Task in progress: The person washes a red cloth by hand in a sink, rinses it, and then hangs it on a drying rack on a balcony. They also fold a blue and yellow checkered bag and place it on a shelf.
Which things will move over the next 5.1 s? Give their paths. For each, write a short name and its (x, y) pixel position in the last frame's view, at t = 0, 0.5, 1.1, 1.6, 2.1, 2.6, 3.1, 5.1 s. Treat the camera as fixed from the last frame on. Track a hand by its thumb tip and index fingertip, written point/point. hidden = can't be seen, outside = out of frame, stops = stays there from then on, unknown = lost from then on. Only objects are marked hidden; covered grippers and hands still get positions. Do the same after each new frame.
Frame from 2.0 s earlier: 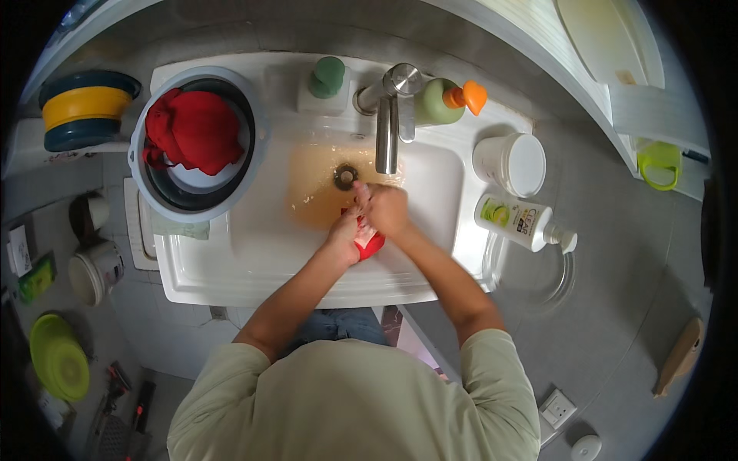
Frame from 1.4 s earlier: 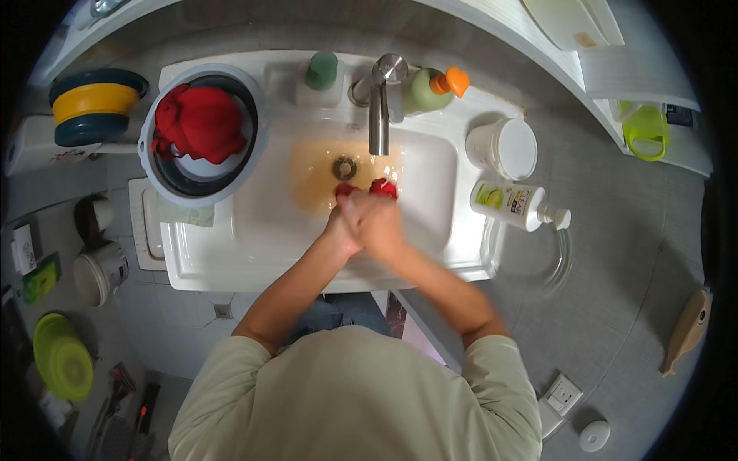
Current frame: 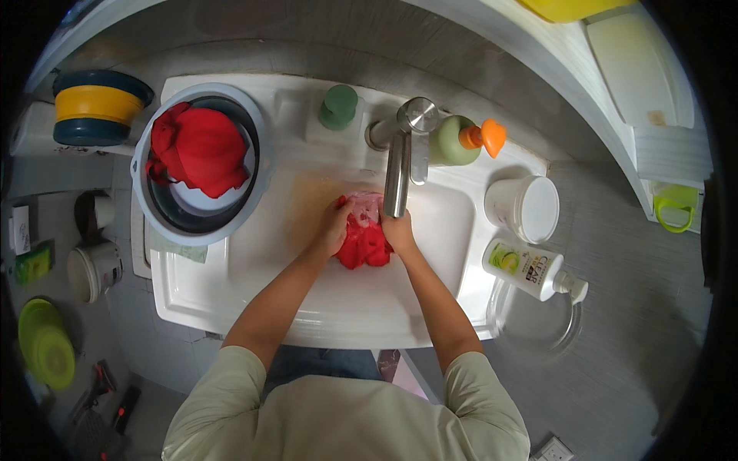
red underwear: (363, 236) (372, 269) (372, 267) (383, 297) (367, 276) (333, 242) (311, 262) (242, 285)
left hand: (358, 200)/(358, 196) (370, 227)/(384, 229) (375, 259)/(382, 257) (375, 250)/(393, 250) (366, 244)/(378, 249) (329, 240)/(330, 222) (331, 284)/(321, 243) (197, 271)/(210, 264)
right hand: (378, 204)/(377, 211) (369, 228)/(373, 234) (393, 264)/(387, 265) (373, 237)/(386, 248) (374, 233)/(383, 249) (315, 330)/(302, 317) (392, 255)/(354, 257) (224, 171)/(242, 150)

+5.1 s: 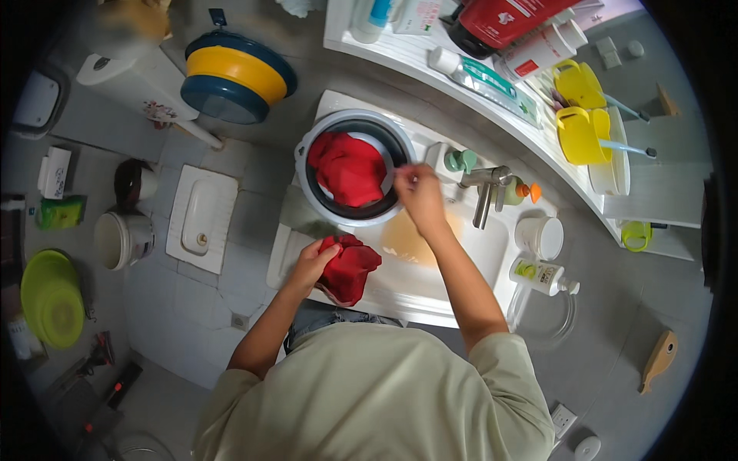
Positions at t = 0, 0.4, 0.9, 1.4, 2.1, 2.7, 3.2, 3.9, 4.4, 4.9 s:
red underwear: (347, 267) (350, 271) (358, 285) (358, 287) (390, 287) (372, 177) (359, 175) stops
red bra: (348, 168) (353, 178) (428, 241) (426, 237) (426, 237) (426, 237) (415, 232) (446, 254) (457, 256) (458, 257)
gray collapsible basin: (355, 167) (362, 178) (431, 239) stops
left hand: (336, 247)/(343, 244) (344, 263)/(347, 256) (365, 283)/(368, 278) (364, 288)/(366, 283) (407, 285)/(411, 280) (371, 161)/(373, 149) (415, 254)/(411, 247) (442, 269)/(451, 238) (450, 279)/(459, 255) (458, 268)/(457, 263)
right hand: (390, 180)/(402, 170) (380, 224)/(376, 221) (447, 272)/(444, 270) (484, 237)/(478, 237) (443, 269)/(432, 249) (458, 250)/(455, 245) (425, 253)/(434, 227) (454, 244)/(455, 248) (467, 261)/(465, 264) (456, 279)/(464, 254)

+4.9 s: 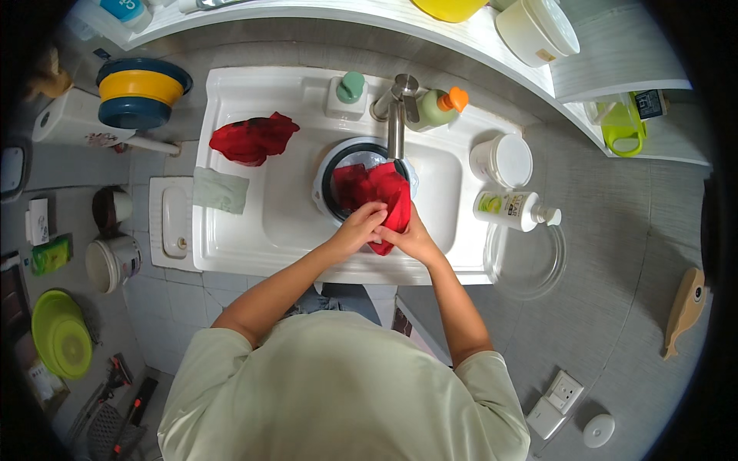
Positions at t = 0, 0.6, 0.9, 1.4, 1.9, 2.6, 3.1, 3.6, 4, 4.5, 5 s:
red bra: (385, 199) (368, 215) (360, 202) (363, 213) (363, 214) (392, 216) (384, 208) (369, 210) (356, 193) (366, 206) (363, 206)
left hand: (383, 212)/(387, 207) (365, 195)/(367, 191) (357, 181)/(350, 179) (354, 186)/(352, 179) (350, 190)/(348, 186) (389, 227)/(390, 207) (374, 208)/(376, 201) (362, 191)/(356, 190) (344, 173)/(357, 174) (359, 181)/(360, 181) (357, 177)/(353, 175)
right hand: (385, 226)/(393, 194) (388, 194)/(393, 187) (375, 179)/(383, 173) (365, 186)/(366, 185) (359, 186)/(362, 188) (409, 221)/(409, 200) (395, 191)/(411, 182) (375, 180)/(377, 173) (343, 199)/(348, 191) (374, 170)/(379, 174) (367, 182)/(370, 174)

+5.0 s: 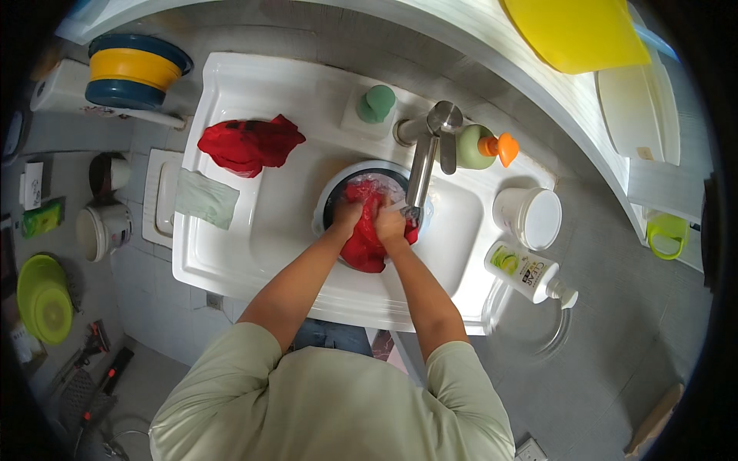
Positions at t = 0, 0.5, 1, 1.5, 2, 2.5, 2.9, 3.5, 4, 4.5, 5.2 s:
red bra: (366, 228) (360, 230) (360, 228) (365, 238) (363, 229) (374, 230) (366, 231) (362, 223) (372, 222) (365, 231) (378, 264)
left hand: (364, 196)/(360, 191) (352, 196)/(367, 201) (357, 202)/(353, 191) (353, 194)/(362, 194) (362, 204)/(352, 196) (349, 192)/(359, 198) (362, 200)/(367, 197) (349, 207)/(346, 194) (349, 210)/(344, 186) (362, 215)/(366, 199) (433, 325)/(453, 251)
right hand: (375, 204)/(380, 195) (363, 202)/(370, 207) (372, 204)/(380, 197) (341, 210)/(350, 213) (375, 203)/(383, 199) (337, 220)/(345, 218) (385, 195)/(387, 199) (385, 217)/(390, 201) (444, 198)/(451, 161) (451, 235)/(447, 222) (407, 226)/(394, 210)

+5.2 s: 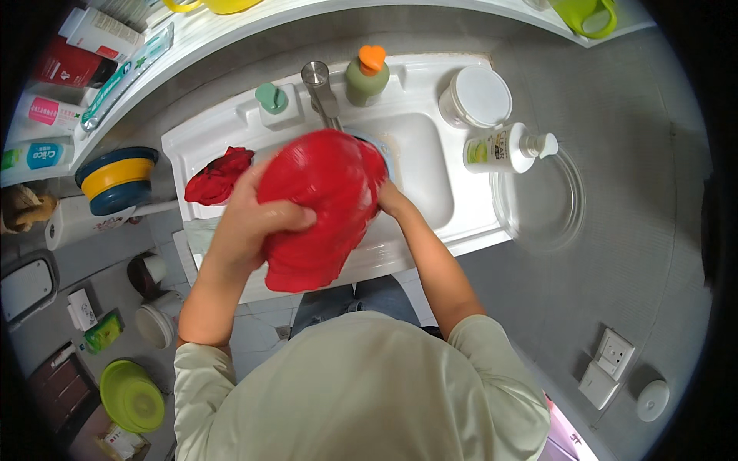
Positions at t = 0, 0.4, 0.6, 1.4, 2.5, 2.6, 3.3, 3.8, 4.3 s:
red bra: (322, 207) (290, 182) (294, 190) (348, 192) (352, 210) (352, 199) (355, 201) (347, 194) (338, 203)
left hand: (306, 213)/(311, 154) (265, 166)/(269, 124) (274, 187)/(266, 143) (331, 187)/(334, 185) (330, 176)/(340, 176) (328, 179)/(332, 182) (332, 172)/(343, 172) (332, 186)/(337, 183) (328, 178)/(341, 175)
right hand: (357, 171)/(348, 167) (358, 206)/(340, 206) (361, 208)/(349, 197) (360, 178)/(366, 150) (336, 167)/(346, 171) (347, 164)/(357, 164) (346, 169)/(357, 163) (354, 181)/(356, 171) (331, 176)/(342, 170)

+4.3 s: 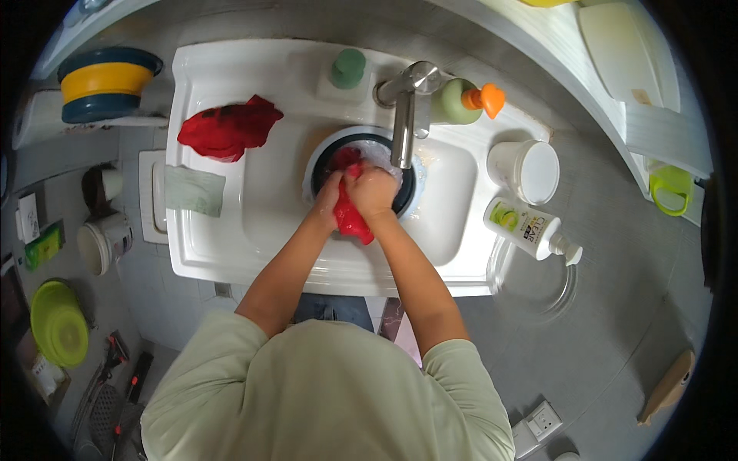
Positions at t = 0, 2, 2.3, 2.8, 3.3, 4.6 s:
red bra: (349, 202) (356, 205) (359, 202) (413, 224) (350, 187) (356, 218)
left hand: (350, 171)/(363, 173) (347, 156)/(358, 159) (356, 184)/(344, 176) (386, 239)/(395, 209) (309, 206)/(310, 197) (336, 227)/(332, 191)
right hand: (355, 171)/(368, 170) (369, 158)/(373, 165) (372, 159)/(383, 152) (424, 250)/(434, 212) (368, 192)/(371, 177) (382, 221)/(369, 203)

